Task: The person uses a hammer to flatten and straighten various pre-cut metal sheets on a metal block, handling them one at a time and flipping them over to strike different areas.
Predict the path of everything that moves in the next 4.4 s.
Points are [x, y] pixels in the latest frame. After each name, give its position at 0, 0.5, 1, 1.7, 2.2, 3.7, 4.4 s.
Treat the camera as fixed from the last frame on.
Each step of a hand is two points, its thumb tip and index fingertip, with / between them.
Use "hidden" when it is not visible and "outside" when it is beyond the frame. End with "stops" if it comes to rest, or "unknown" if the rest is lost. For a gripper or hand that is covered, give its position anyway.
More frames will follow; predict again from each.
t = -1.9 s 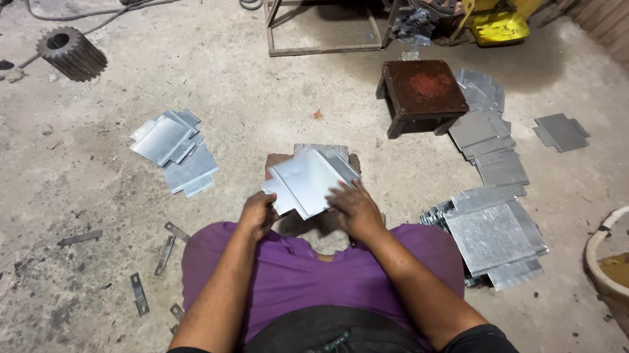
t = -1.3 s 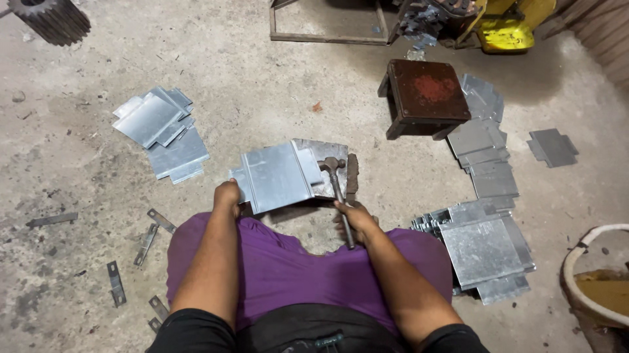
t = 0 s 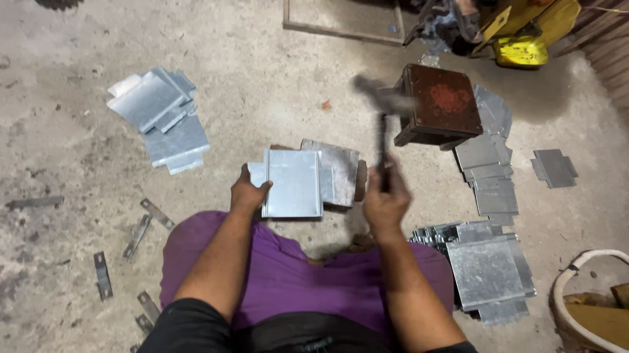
ball-peen hammer: [383, 123] [340, 156] [342, 165] [331, 172] [381, 158] [342, 164] [349, 150]
left hand: [271, 183]/[243, 163] [270, 184]/[243, 164] [271, 186]/[243, 166] [269, 186]/[243, 168] [266, 185]/[240, 168] [260, 183]/[234, 179] [261, 187]/[235, 184]
right hand: [374, 168]/[379, 156] [350, 189]/[357, 172] [347, 201]/[354, 181] [341, 201]/[345, 190] [364, 190]/[367, 177] [350, 193]/[358, 174] [357, 190]/[367, 169]

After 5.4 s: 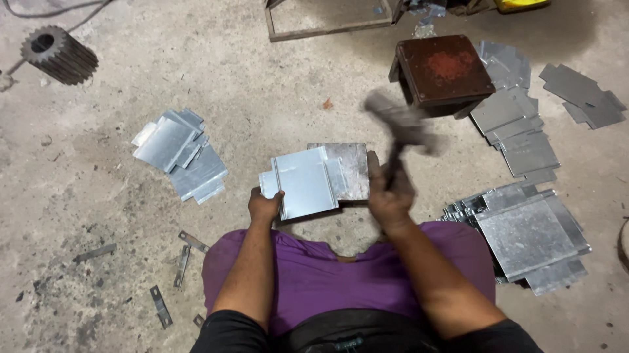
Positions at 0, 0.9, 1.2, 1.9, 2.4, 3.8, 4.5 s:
ball-peen hammer: [397, 147] [339, 157] [447, 110] [461, 124] [409, 82] [516, 82] [481, 84]
right hand: [377, 169]/[381, 155] [359, 188]/[363, 168] [399, 160]/[416, 140] [398, 168]/[407, 153] [401, 151]/[412, 129] [422, 151]/[435, 132] [431, 141]/[442, 113]

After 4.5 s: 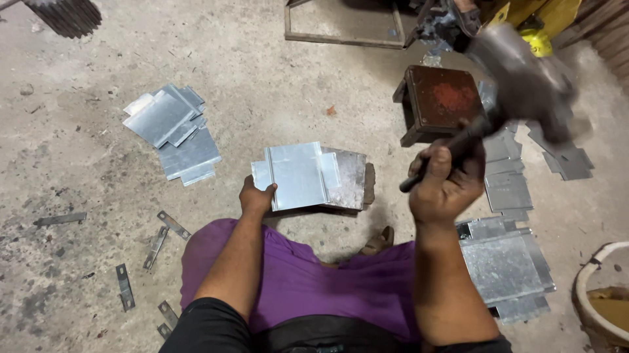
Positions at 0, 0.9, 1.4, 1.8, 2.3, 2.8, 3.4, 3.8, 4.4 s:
ball-peen hammer: [493, 116] [354, 184] [477, 183] [380, 151] [344, 183] [393, 194] [474, 209] [375, 149] [345, 166]
left hand: [274, 186]/[254, 177] [279, 190]/[258, 182] [278, 189]/[258, 183] [278, 186]/[256, 183] [279, 189]/[254, 181] [279, 189]/[256, 181] [277, 188]/[254, 182] [271, 186]/[246, 181] [265, 185]/[240, 180]
right hand: [440, 158]/[454, 135] [349, 199]/[353, 198] [410, 183]/[404, 182] [373, 178]/[370, 180] [348, 201]/[352, 197] [363, 204]/[368, 206] [396, 194]/[391, 193] [371, 180]/[367, 182] [354, 190]/[352, 193]

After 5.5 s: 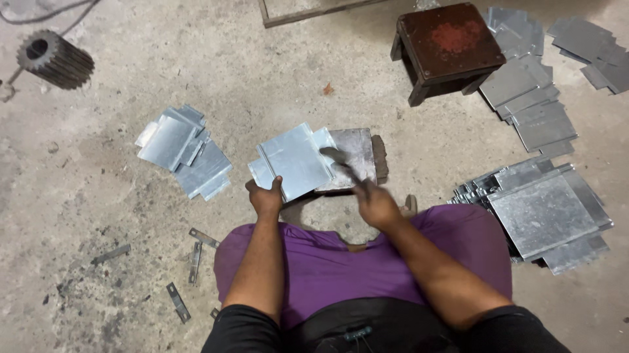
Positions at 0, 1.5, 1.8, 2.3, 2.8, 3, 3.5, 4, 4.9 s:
ball-peen hammer: [348, 171] [350, 155] [425, 158] [378, 132] [351, 160] [380, 159] [356, 182] [392, 133] [346, 154]
left hand: [280, 178]/[255, 180] [279, 179]/[256, 181] [277, 180]/[256, 183] [277, 178]/[255, 181] [277, 178]/[255, 181] [278, 179]/[255, 181] [275, 176]/[256, 179] [269, 179]/[258, 177] [266, 179]/[256, 177]
right hand: [356, 185]/[360, 186] [361, 177]/[364, 181] [395, 179]/[396, 177] [379, 168]/[377, 170] [362, 185]/[367, 188] [374, 184]/[373, 184] [366, 199]/[374, 203] [396, 162]/[394, 172] [356, 170]/[363, 175]

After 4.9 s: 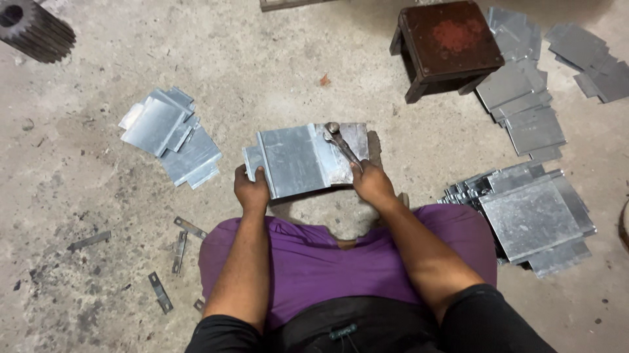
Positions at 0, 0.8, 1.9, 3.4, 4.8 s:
tabbed galvanized metal sheet: [292, 162] [289, 159] [290, 160] [318, 156] [314, 174]
ball-peen hammer: [343, 146] [362, 132] [351, 162] [396, 158] [368, 108]
left hand: [259, 168]/[250, 166] [256, 164]/[246, 163] [256, 166]/[245, 164] [278, 176]/[261, 170] [297, 182]/[264, 166]
right hand: [353, 163]/[359, 168] [369, 159]/[375, 139] [363, 182]/[371, 186] [392, 166]/[387, 184] [372, 143]/[374, 144]

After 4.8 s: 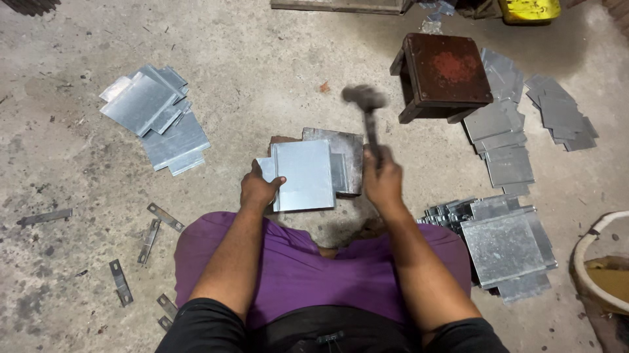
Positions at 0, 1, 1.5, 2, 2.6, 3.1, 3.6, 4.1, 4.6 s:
ball-peen hammer: [369, 120] [362, 150] [427, 145] [456, 113] [458, 121] [391, 115] [345, 154] [351, 158] [410, 152]
right hand: [369, 153]/[369, 155] [358, 172]/[364, 159] [389, 160]/[384, 161] [412, 150]/[406, 153] [411, 151]/[404, 156] [380, 152]/[380, 148] [349, 173]/[352, 168] [355, 176]/[356, 164] [394, 181]/[394, 165]

